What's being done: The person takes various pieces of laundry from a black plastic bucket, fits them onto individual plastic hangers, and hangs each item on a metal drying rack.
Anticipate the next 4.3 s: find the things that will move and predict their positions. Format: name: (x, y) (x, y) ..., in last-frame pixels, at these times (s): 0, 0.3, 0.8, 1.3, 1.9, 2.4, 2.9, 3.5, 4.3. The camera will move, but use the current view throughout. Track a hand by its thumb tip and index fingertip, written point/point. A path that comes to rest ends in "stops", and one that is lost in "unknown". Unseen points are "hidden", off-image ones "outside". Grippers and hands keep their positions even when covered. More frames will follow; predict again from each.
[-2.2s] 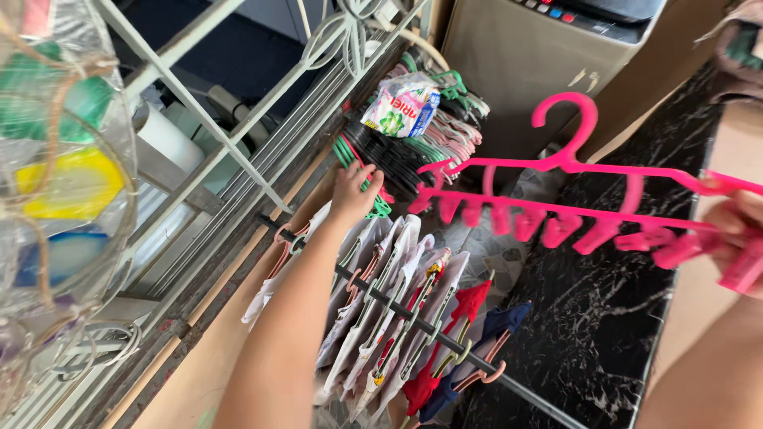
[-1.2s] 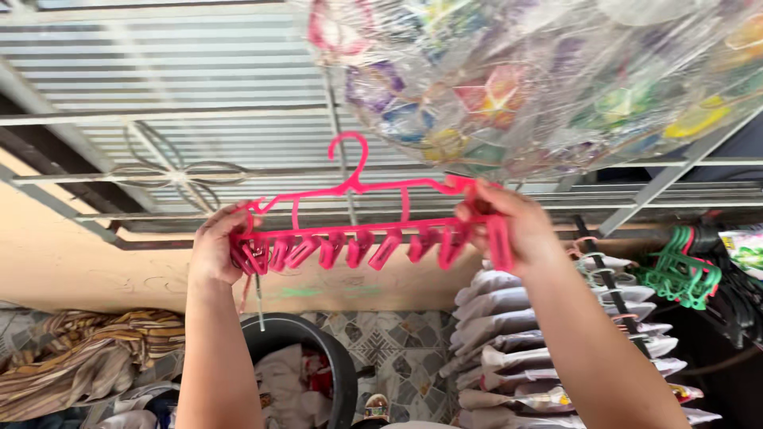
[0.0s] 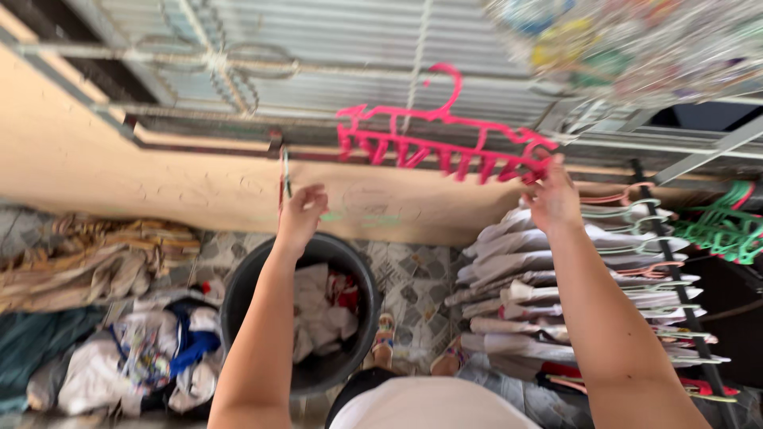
pink clip hanger: (444, 135) (460, 107) stops
white garment with leopard print: (316, 310) (316, 310) (294, 280) (301, 327) (528, 353) (470, 332) (560, 326) (584, 330) (526, 312)
left hand: (321, 200)/(321, 191) (294, 247)/(297, 239) (307, 285)/(298, 273) (325, 264)/(334, 264) (480, 237)/(475, 228) (568, 277)/(592, 278) (428, 291)/(426, 289) (449, 200)/(461, 193) (392, 266)/(405, 247)
right hand: (552, 161)/(538, 163) (446, 224)/(445, 219) (368, 307)/(362, 297) (376, 247)/(356, 258) (511, 221)/(499, 199) (497, 246)/(495, 219) (538, 220)/(541, 196) (536, 238)/(526, 218) (630, 213)/(636, 207)

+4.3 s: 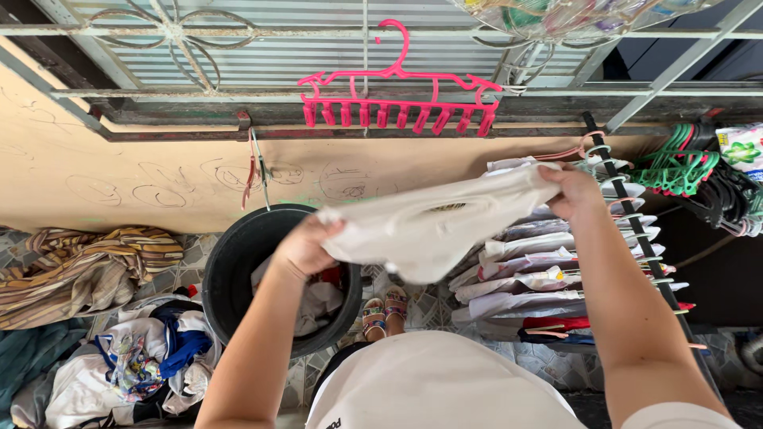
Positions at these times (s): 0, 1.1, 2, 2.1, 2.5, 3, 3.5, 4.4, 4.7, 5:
pink clip hanger: (397, 91) (397, 91) (397, 91) (397, 91) (397, 91) (391, 112) (403, 109) (413, 110) (409, 110) (406, 111)
white garment with leopard print: (435, 224) (399, 215) (430, 232) (402, 225) (353, 191) (315, 169) (319, 176) (325, 177) (327, 171) (326, 166)
left hand: (341, 222)/(353, 209) (330, 167)/(328, 159) (436, 195)/(423, 190) (429, 190)/(415, 166) (343, 171)/(340, 164) (308, 136)/(304, 120) (318, 140)/(323, 144) (321, 162)/(317, 160) (319, 147)/(320, 146) (316, 150)/(316, 146)
right hand: (547, 168)/(551, 163) (468, 229)/(470, 222) (444, 201)/(448, 184) (424, 209)/(438, 178) (362, 172)/(357, 164) (314, 141)/(319, 139) (318, 150)/(327, 146) (338, 143)/(339, 148) (330, 147)/(332, 153) (342, 195)/(338, 188)

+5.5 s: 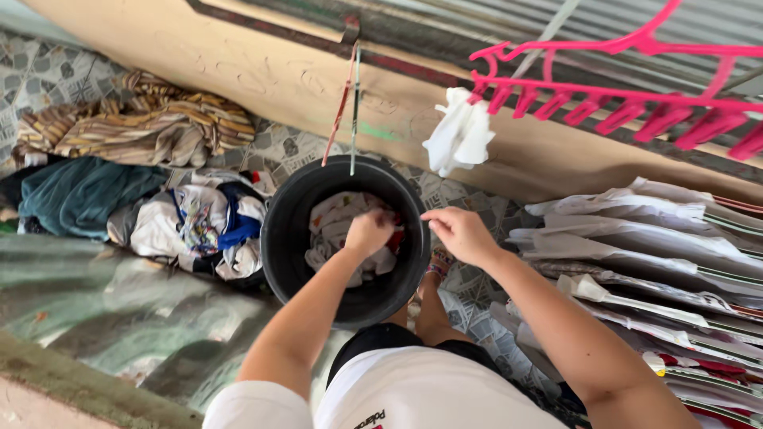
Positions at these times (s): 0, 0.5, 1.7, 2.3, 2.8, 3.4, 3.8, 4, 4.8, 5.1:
red and white patterned cloth: (393, 236) (393, 236) (375, 261) (377, 257) (384, 264) (395, 211) (369, 216) (358, 218) stops
white cloth with colorful print: (336, 223) (336, 223) (336, 223) (340, 234) (344, 244) (336, 237) (468, 287) (586, 340) (500, 243) (494, 192)
left hand: (393, 226)/(391, 221) (396, 240)/(388, 233) (343, 244)/(304, 212) (336, 215)/(340, 198) (330, 270)/(332, 257) (313, 233)/(312, 228) (483, 255)/(485, 238) (630, 309)/(632, 284) (547, 203)/(538, 174) (503, 149)/(498, 146)
right hand: (432, 223)/(426, 215) (444, 239)/(438, 233) (405, 288)/(395, 278) (397, 284)/(391, 273) (397, 277)/(392, 265) (409, 219)/(409, 200) (513, 227)/(518, 204) (693, 233)/(694, 234) (562, 193)/(548, 191) (514, 138)/(520, 123)

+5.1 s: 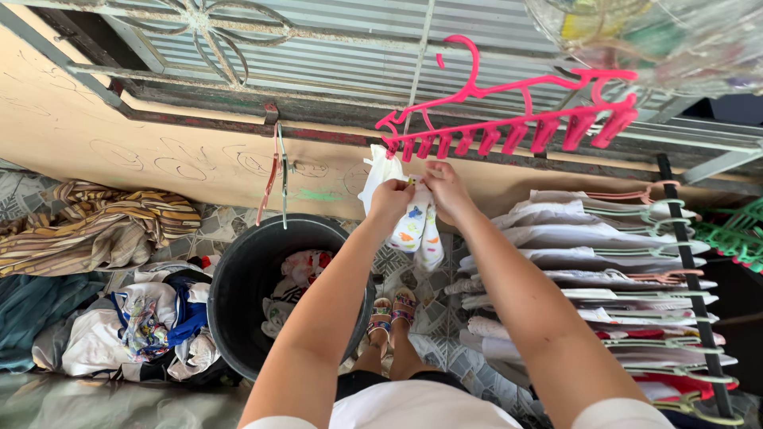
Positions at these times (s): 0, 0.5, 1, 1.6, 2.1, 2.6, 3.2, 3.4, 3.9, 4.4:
pink clip hanger: (483, 112) (483, 124) (487, 127) (483, 126) stops
white cloth with colorful print: (417, 224) (403, 195) (401, 209) (398, 201) (405, 195) (419, 217) (411, 199) stops
white cloth with green lettering: (277, 317) (277, 317) (277, 317) (277, 317) (277, 317) (277, 317) (277, 317) (270, 321) (242, 288) (457, 267)
left hand: (414, 188)/(412, 187) (400, 182)/(400, 183) (390, 173)/(387, 172) (383, 160)/(383, 157) (412, 218)/(396, 192) (413, 287)/(405, 278) (297, 327)/(283, 311) (316, 339)/(305, 324) (297, 274)/(307, 257) (379, 223)/(389, 225)
right hand: (420, 178)/(424, 166) (402, 149)/(405, 145) (398, 148)/(402, 146) (400, 147)/(401, 146) (402, 228)/(415, 201) (438, 294)/(436, 296) (341, 296)/(338, 282) (344, 293)/(345, 281) (331, 271)/(328, 270) (501, 221)/(478, 214)

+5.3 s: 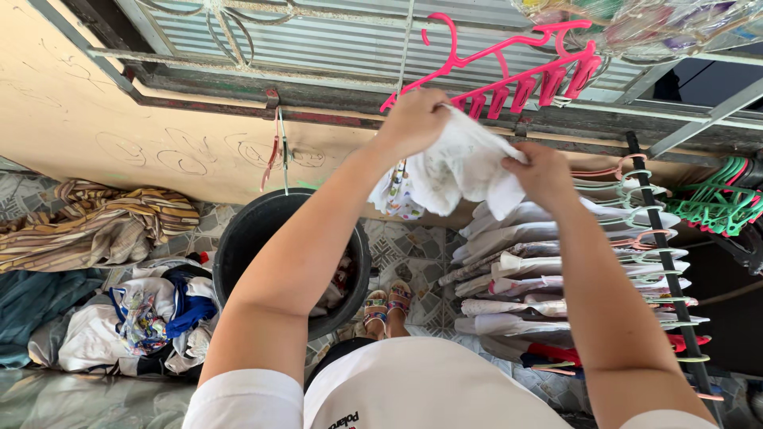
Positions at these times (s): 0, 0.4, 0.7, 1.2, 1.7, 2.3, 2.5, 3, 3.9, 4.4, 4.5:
pink clip hanger: (477, 81) (477, 81) (477, 81) (477, 81) (464, 98) (467, 105) (468, 109) (462, 107) stops
white cloth with green lettering: (463, 167) (455, 227) (447, 225) (416, 214) (411, 169) (414, 177) (407, 183) (420, 204) (410, 171) stops
white sock with red stripe: hidden hidden hidden hidden hidden hidden hidden (321, 289) (336, 298) (337, 264) (342, 258)
left hand: (446, 112)/(447, 110) (438, 252)/(438, 241) (467, 198)/(468, 182) (426, 174)/(422, 174) (414, 160)/(410, 162) (405, 136)/(402, 141) (407, 138)/(402, 139) (413, 258)/(411, 259) (339, 290)/(335, 282) (297, 267)/(295, 254) (302, 264)/(298, 247)
right hand: (508, 160)/(512, 150) (521, 176)/(522, 168) (478, 197)/(481, 192) (436, 158)/(438, 147) (414, 122)/(416, 129) (415, 121)/(417, 127) (412, 143)/(417, 143) (429, 261)/(434, 255) (341, 266)/(338, 264) (339, 256)/(329, 255) (340, 254)/(331, 253)

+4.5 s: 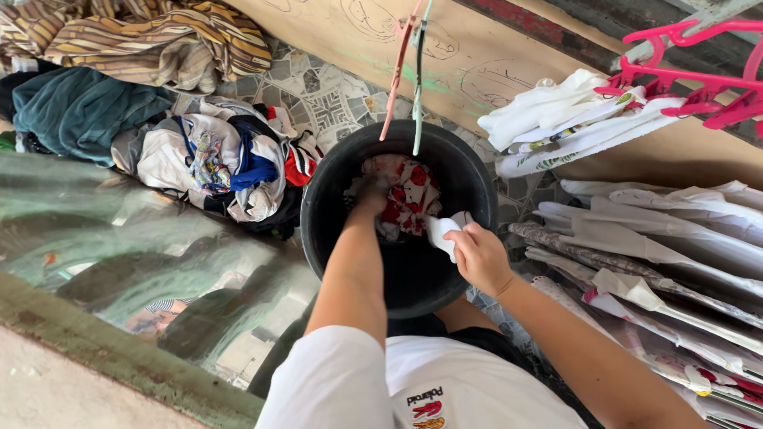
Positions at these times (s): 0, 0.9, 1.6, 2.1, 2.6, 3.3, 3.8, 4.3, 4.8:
white sock with red stripe: (447, 232) (443, 247) (516, 283) (633, 294) (741, 355) outside (759, 296) (759, 300) (740, 317)
white sock with red stripe: hidden (347, 200) (475, 241) (552, 323) (728, 344) (651, 280) (645, 288) (675, 319) (699, 335)
left hand: (379, 192)/(380, 167) (343, 190)/(335, 186) (468, 266)/(485, 276) (561, 359)/(592, 343) outside (699, 265)/(703, 235) (686, 266)/(694, 246) outside/(742, 283) outside
right hand: (455, 243)/(446, 239) (472, 214)/(468, 208) (530, 269)/(489, 247) (675, 301)/(655, 284) outside/(751, 350) outside outside outside outside

